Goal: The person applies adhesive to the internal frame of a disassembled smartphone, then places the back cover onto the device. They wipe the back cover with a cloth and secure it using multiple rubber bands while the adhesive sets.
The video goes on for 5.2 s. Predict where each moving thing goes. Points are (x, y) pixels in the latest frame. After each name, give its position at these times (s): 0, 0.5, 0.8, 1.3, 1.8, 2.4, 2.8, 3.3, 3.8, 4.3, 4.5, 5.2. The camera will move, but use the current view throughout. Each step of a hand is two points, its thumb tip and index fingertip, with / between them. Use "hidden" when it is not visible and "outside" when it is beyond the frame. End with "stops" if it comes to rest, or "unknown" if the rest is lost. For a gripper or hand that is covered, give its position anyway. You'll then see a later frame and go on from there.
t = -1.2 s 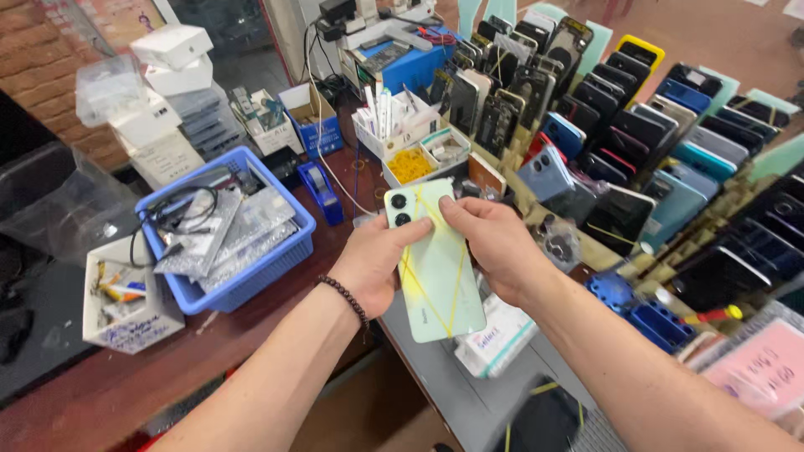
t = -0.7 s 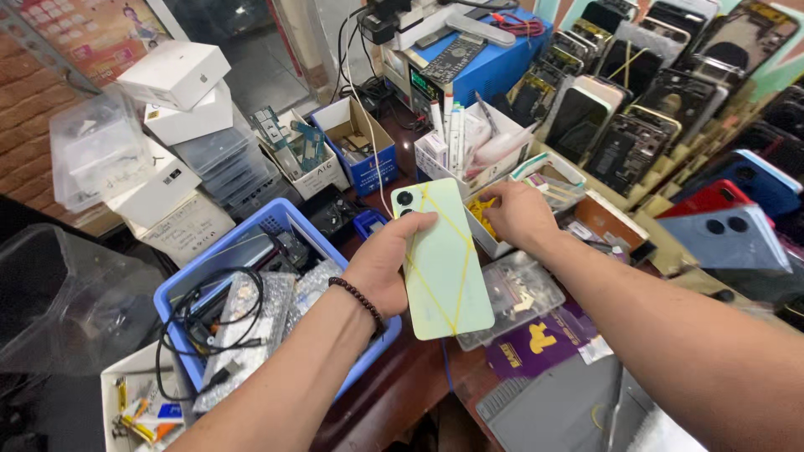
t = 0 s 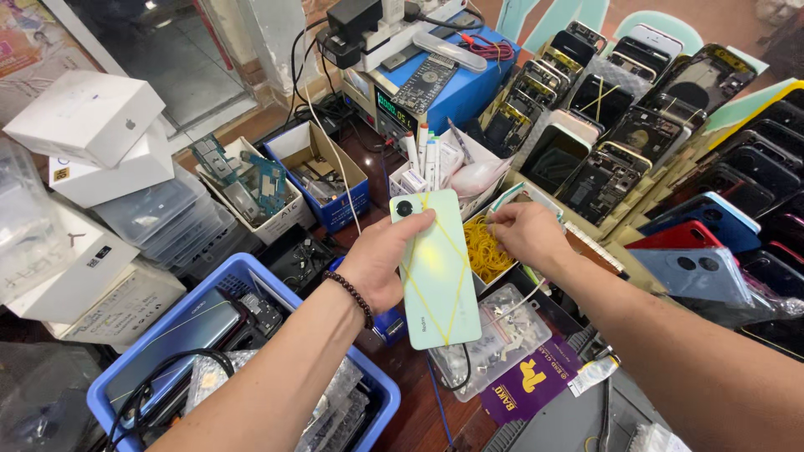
light green smartphone: (435, 269) (457, 249) (458, 247) (470, 245) (477, 200) (464, 189) (482, 217) (419, 223) (430, 231) (467, 241) (480, 240) (440, 177)
yellow rubber band: hidden (497, 215) (498, 213) (504, 158) (510, 150) (497, 172) hidden hidden hidden hidden hidden hidden
yellow rubber band: hidden hidden hidden hidden hidden hidden hidden hidden (493, 217) (493, 163) (489, 155) (478, 157)
left hand: (429, 214)/(443, 216) (454, 186)/(472, 197) (461, 195)/(471, 198) (490, 194)/(490, 161) (454, 138)/(476, 139) (422, 147)/(439, 142) (428, 148)/(444, 163) (426, 176)/(438, 179) (438, 182)/(444, 186) (477, 186)/(485, 180) (484, 180)/(494, 164) (405, 112)/(424, 119)
right hand: (493, 231)/(494, 229) (504, 223)/(504, 227) (500, 221)/(499, 228) (502, 159)/(498, 165) (542, 178)/(530, 176) (555, 198)/(547, 195) (538, 172)/(518, 147) (484, 247)/(480, 232) (492, 231)/(495, 226) (506, 165)/(503, 171) (504, 153)/(500, 158) (527, 212)/(527, 217)

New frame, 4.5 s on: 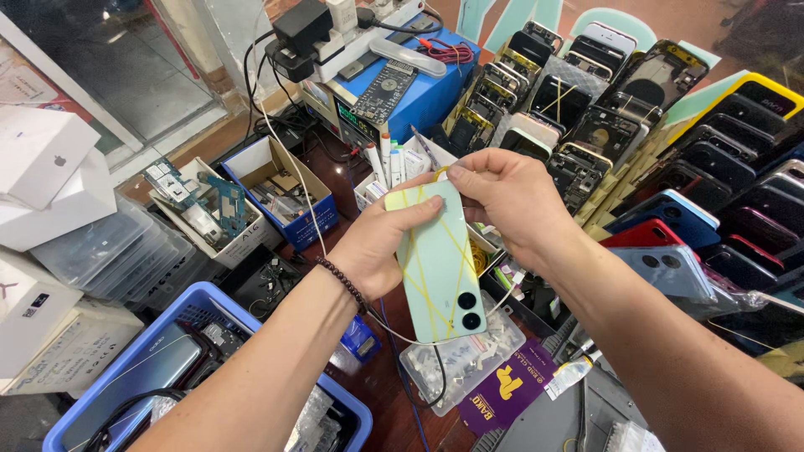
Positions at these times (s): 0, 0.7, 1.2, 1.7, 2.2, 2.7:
light green smartphone: (437, 261) (397, 193) (414, 203) (433, 175) (323, 258) (307, 329)
yellow rubber band: (441, 172) (425, 179) (428, 189) hidden hidden hidden
white charging cable: (320, 241) (320, 241) (320, 241) (320, 241) (304, 205) (192, 287)
left hand: (435, 199)/(447, 180) (355, 129)/(376, 135) (363, 149)/(383, 149) (347, 139)/(420, 166) (323, 235)/(343, 244) (293, 307)/(323, 309)
right hand: (456, 170)/(453, 174) (478, 234)/(480, 237) (487, 232)/(486, 233) (511, 144)/(495, 120) (417, 361)/(413, 336) (367, 342)/(363, 332)

